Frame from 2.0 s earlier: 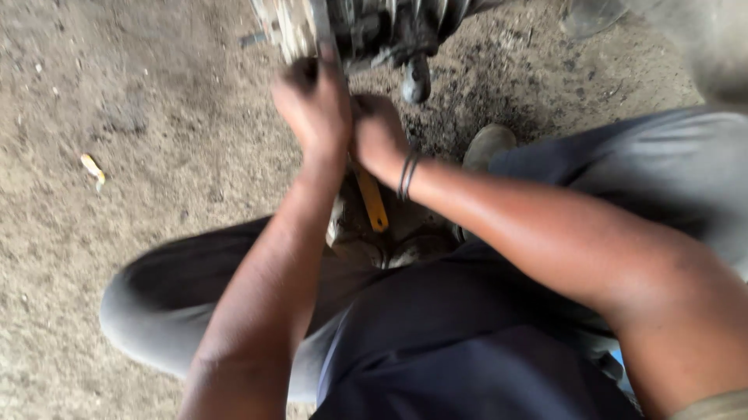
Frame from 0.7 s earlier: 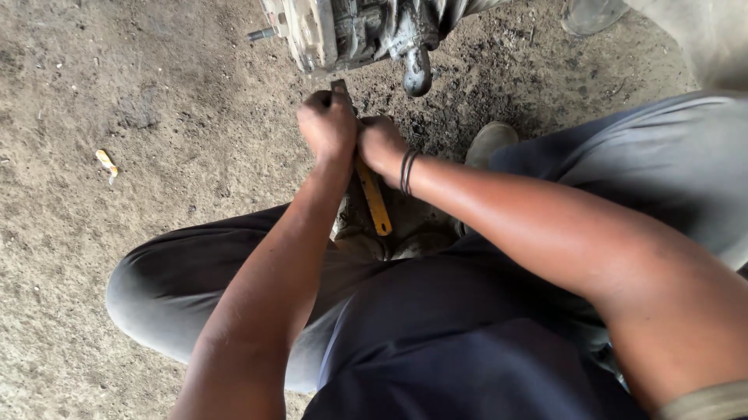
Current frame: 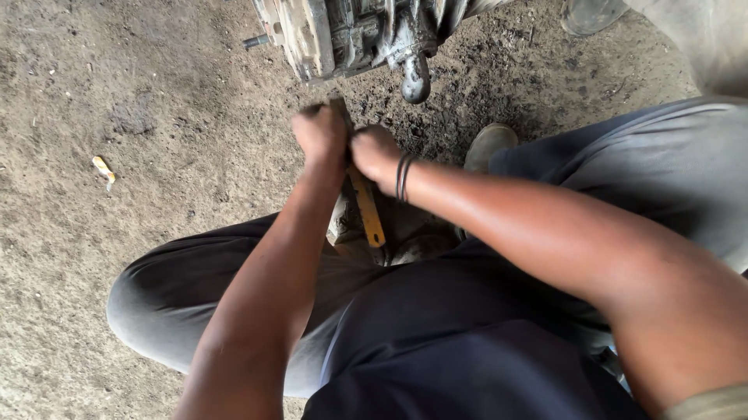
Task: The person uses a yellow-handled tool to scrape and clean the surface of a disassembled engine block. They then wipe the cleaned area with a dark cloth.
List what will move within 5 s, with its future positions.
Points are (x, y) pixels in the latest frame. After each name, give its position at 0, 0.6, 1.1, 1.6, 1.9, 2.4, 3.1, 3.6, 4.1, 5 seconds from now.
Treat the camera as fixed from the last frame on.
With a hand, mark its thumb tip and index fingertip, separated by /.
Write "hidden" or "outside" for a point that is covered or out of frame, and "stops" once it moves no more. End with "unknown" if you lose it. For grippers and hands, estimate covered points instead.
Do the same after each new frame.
yellow-handled scraper blade: (359, 175) (329, 161) (331, 167) (333, 153) (333, 154) (330, 150) (334, 144) (333, 146) (333, 148) (346, 143)
left hand: (331, 95)/(341, 115) (312, 84)/(322, 81) (331, 99)/(322, 94) (317, 102)/(321, 95) (316, 97)/(319, 94) (315, 92)/(319, 96) (321, 88)/(325, 90) (320, 82)/(324, 83) (322, 88)/(323, 85) (329, 95)/(331, 104)
right hand: (354, 138)/(348, 155) (329, 139)/(326, 150) (327, 164)/(330, 161) (309, 175)/(315, 160) (308, 175)/(312, 167) (306, 173)/(310, 162) (310, 163)/(319, 156) (311, 163)/(318, 157) (315, 166)/(324, 167) (339, 154)/(351, 133)

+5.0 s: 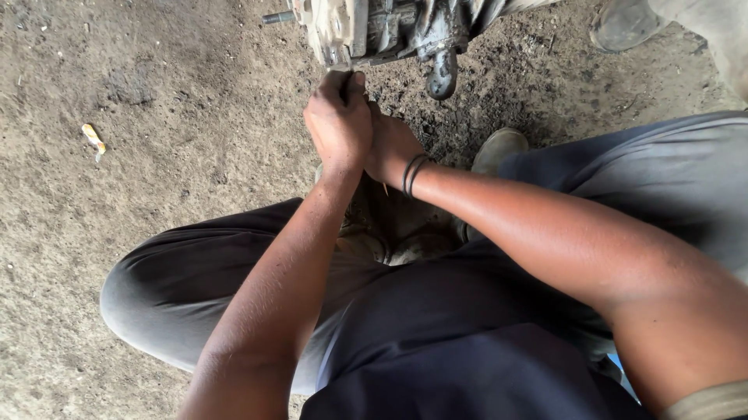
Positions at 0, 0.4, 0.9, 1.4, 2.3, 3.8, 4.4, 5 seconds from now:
left hand: (354, 76)/(354, 85) (343, 74)/(345, 80) (347, 77)/(350, 83) (339, 72)/(343, 83) (344, 75)/(342, 94) (342, 71)/(349, 86) (342, 80)/(344, 93) (347, 83)/(348, 96)
right hand: (353, 138)/(366, 119) (358, 137)/(358, 117) (346, 149)/(359, 156) (358, 147)/(364, 149) (369, 150)/(364, 155) (361, 141)/(361, 140) (358, 143)/(363, 148) (349, 153)/(355, 148)

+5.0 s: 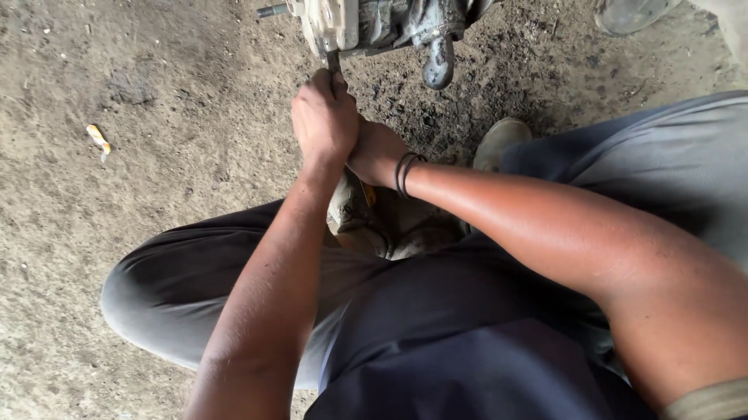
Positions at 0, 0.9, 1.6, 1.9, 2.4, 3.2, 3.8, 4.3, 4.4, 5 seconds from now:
yellow-handled scraper blade: (352, 128) (350, 149) (350, 127) (345, 120) (350, 119) (349, 128) (346, 126) (344, 129) (344, 128) (349, 121)
left hand: (337, 75)/(338, 89) (322, 67)/(334, 92) (329, 51)/(336, 70) (331, 50)/(328, 63) (338, 49)/(339, 61) (330, 51)/(340, 67) (327, 41)/(335, 63) (327, 41)/(335, 60) (331, 44)/(337, 67) (329, 36)/(338, 57)
right hand: (342, 147)/(350, 142) (337, 151)/(345, 147) (337, 131)/(345, 131) (332, 121)/(338, 118) (337, 129)/(344, 135) (344, 130)/(345, 130) (341, 134)/(338, 134) (339, 139)/(338, 135) (332, 135)/(336, 133) (335, 129)/(341, 127)

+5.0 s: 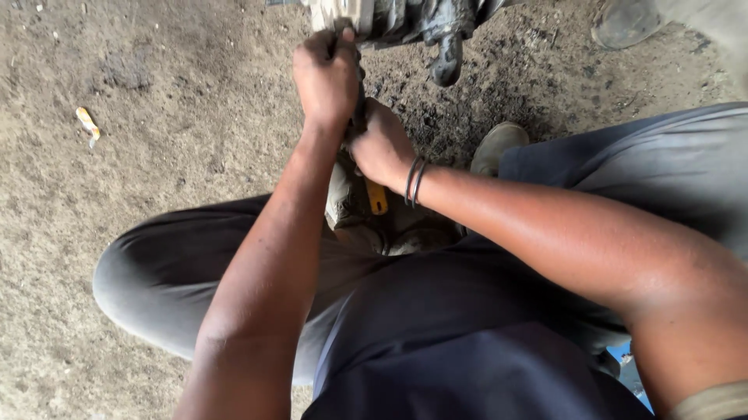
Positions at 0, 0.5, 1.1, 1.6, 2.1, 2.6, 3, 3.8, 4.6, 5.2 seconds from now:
yellow-handled scraper blade: (360, 119) (356, 119) (357, 125) (354, 131) (375, 130) (390, 103) (393, 107) (389, 105) (388, 100) (391, 109)
left hand: (344, 32)/(351, 54) (342, 33)/(352, 55) (340, 55)/(348, 76) (348, 56)/(351, 75) (368, 67)/(368, 71) (368, 48)/(363, 47) (371, 77)/(372, 78) (369, 71)/(375, 69) (358, 55)/(367, 53) (362, 78)/(374, 85)
right hand: (345, 127)/(351, 125) (347, 133)/(347, 125) (350, 141)/(352, 143) (341, 143)/(342, 146) (363, 140)/(366, 142) (368, 100)/(379, 102) (381, 117)/(393, 118) (376, 103)/(387, 117) (368, 79)/(381, 102) (380, 109)/(388, 115)

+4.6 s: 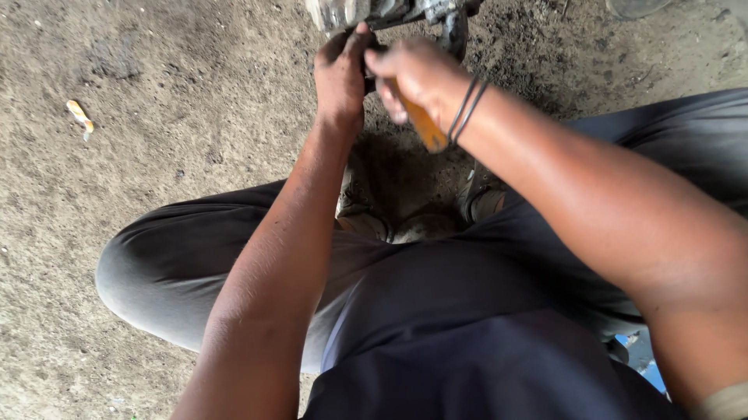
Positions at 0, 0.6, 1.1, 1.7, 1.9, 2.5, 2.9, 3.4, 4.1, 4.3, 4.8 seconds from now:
yellow-handled scraper blade: (392, 84) (394, 95) (413, 81) (392, 65) (401, 68) (400, 72) (395, 69) (395, 70) (405, 95) (393, 101) (380, 104)
left hand: (359, 36)/(369, 34) (364, 62)/(376, 69) (363, 44)/(373, 47) (340, 40)/(350, 46) (348, 45)/(358, 48) (346, 41)/(358, 45) (344, 41)/(356, 45) (344, 42)/(356, 50) (360, 59)/(371, 58) (356, 52)/(367, 45) (354, 50)/(360, 53)
right hand: (370, 61)/(384, 85) (383, 94)/(391, 100) (395, 80)/(411, 87) (397, 72)/(417, 78) (406, 79)/(423, 86) (402, 84)/(418, 88) (404, 81)/(418, 88) (402, 82)/(418, 89) (423, 109)/(428, 108) (416, 119)/(423, 122) (375, 120)/(385, 115)

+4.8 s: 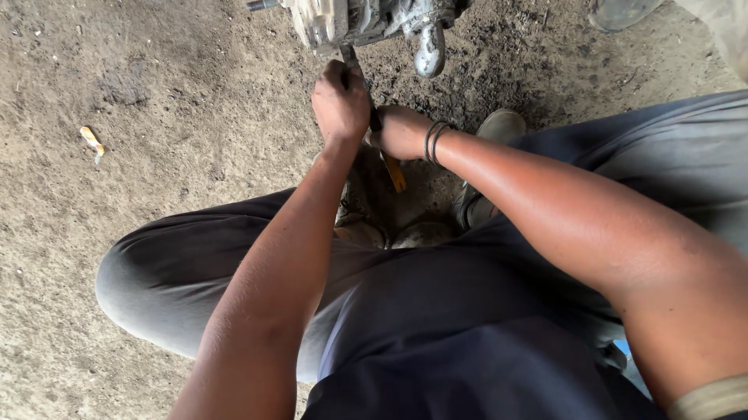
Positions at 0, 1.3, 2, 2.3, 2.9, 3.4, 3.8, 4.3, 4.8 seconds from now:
yellow-handled scraper blade: (374, 121) (366, 122) (369, 116) (371, 117) (370, 124) (376, 122) (391, 115) (378, 109) (377, 121)
left hand: (347, 72)/(353, 74) (339, 73)/(348, 66) (349, 60)/(352, 60) (352, 64)/(355, 68) (363, 62)/(362, 69) (363, 60)/(365, 65) (377, 60)/(375, 67) (363, 58)/(365, 66) (368, 64)/(366, 67)
right hand: (370, 136)/(379, 131) (361, 140)/(373, 139) (361, 128)/(370, 125) (363, 132)/(372, 131) (363, 136)/(373, 135) (370, 134)/(375, 143) (385, 124)/(395, 121) (380, 123)/(385, 114) (371, 135)/(383, 135)

